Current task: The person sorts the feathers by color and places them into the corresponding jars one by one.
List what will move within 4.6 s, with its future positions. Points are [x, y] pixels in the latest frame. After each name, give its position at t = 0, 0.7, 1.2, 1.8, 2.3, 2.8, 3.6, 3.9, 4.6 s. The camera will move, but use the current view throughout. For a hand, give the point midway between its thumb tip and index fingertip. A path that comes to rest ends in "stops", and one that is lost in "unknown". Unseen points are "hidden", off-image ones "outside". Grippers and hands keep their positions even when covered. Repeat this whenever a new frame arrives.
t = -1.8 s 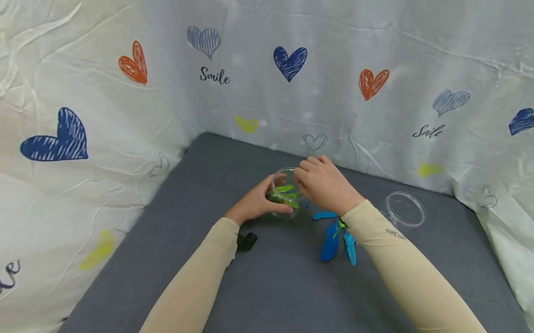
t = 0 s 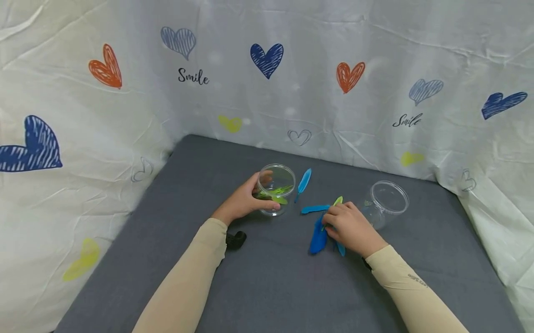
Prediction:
green feather: [337, 203] [338, 202] [343, 202] [350, 200] [355, 203] [342, 200] [320, 196] [311, 187] [283, 170]
right hand: [307, 225] [307, 224] [305, 221] [305, 216] [307, 214] [307, 208] [288, 189] [279, 180] [250, 160]

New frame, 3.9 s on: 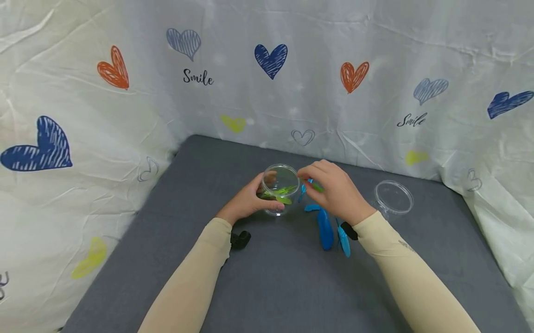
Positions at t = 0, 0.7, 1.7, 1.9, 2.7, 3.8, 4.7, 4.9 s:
green feather: [315, 187] [287, 170] [280, 193] [280, 193] hidden hidden hidden hidden
light blue feather: [304, 189] [304, 189] [304, 189] [304, 189] [304, 189] [304, 189] [310, 179] [310, 179]
left hand: [264, 187] [264, 186] [264, 187] [263, 187] [250, 184] [296, 184] [290, 194] [290, 194]
right hand: [284, 180] [254, 160] [258, 177] [273, 179] [383, 179] [363, 189] stops

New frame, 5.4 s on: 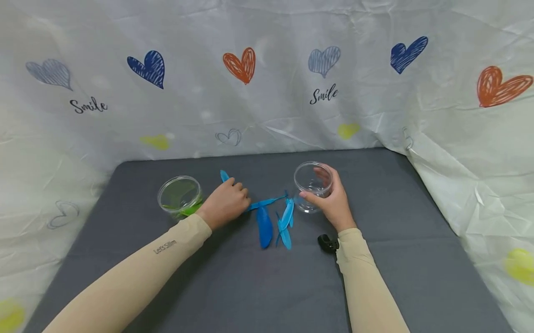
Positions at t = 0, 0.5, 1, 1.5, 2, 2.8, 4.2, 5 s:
light blue feather: [226, 179] [240, 185] [256, 192] [280, 175] [300, 166] [304, 180] hidden hidden
left hand: [228, 200] [230, 192] [246, 180] [256, 157] [278, 149] [289, 165] [274, 169] [243, 196]

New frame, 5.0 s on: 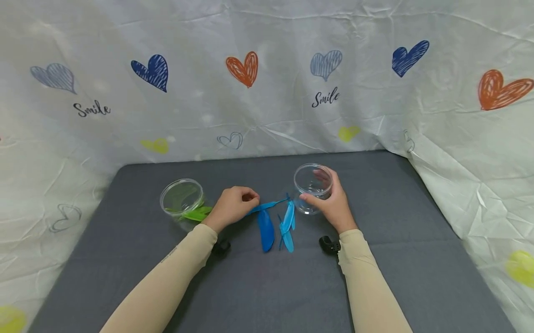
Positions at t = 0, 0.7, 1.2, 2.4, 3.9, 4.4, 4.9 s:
large dark blue feather: [265, 230] [265, 230] [266, 232] [292, 180] [315, 176] [316, 183] [316, 183]
left hand: [245, 198] [247, 204] [244, 204] [267, 153] [292, 159] [291, 167] [276, 178]

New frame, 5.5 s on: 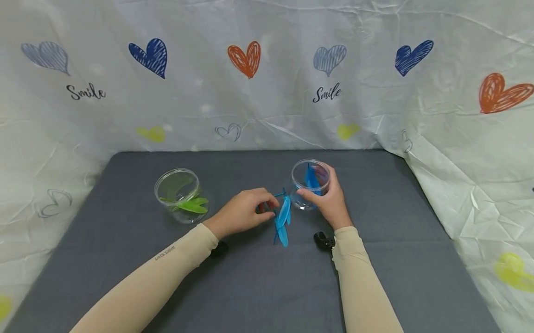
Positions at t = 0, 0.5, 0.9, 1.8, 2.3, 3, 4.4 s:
light blue feather: [284, 212] [284, 212] [284, 212] [281, 208] [275, 204] [277, 203] [302, 164]
left hand: [261, 210] [261, 230] [261, 232] [264, 236] [264, 233] [269, 210] [296, 146]

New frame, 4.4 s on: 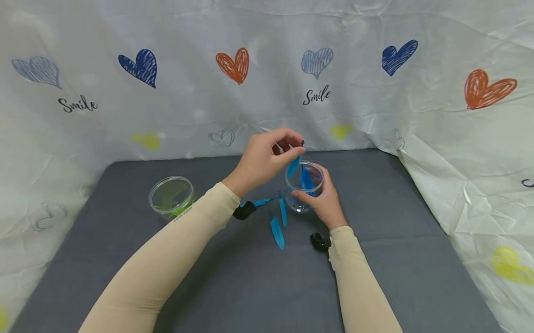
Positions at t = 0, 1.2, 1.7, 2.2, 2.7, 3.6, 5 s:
light blue feather: [293, 166] [305, 179] hidden hidden hidden hidden hidden
light blue feather: [277, 233] [277, 233] [277, 233] [277, 233] [277, 233] [277, 232] [287, 208]
left hand: [287, 149] [287, 166] [280, 166] [263, 174] [256, 200] [255, 214] [252, 202]

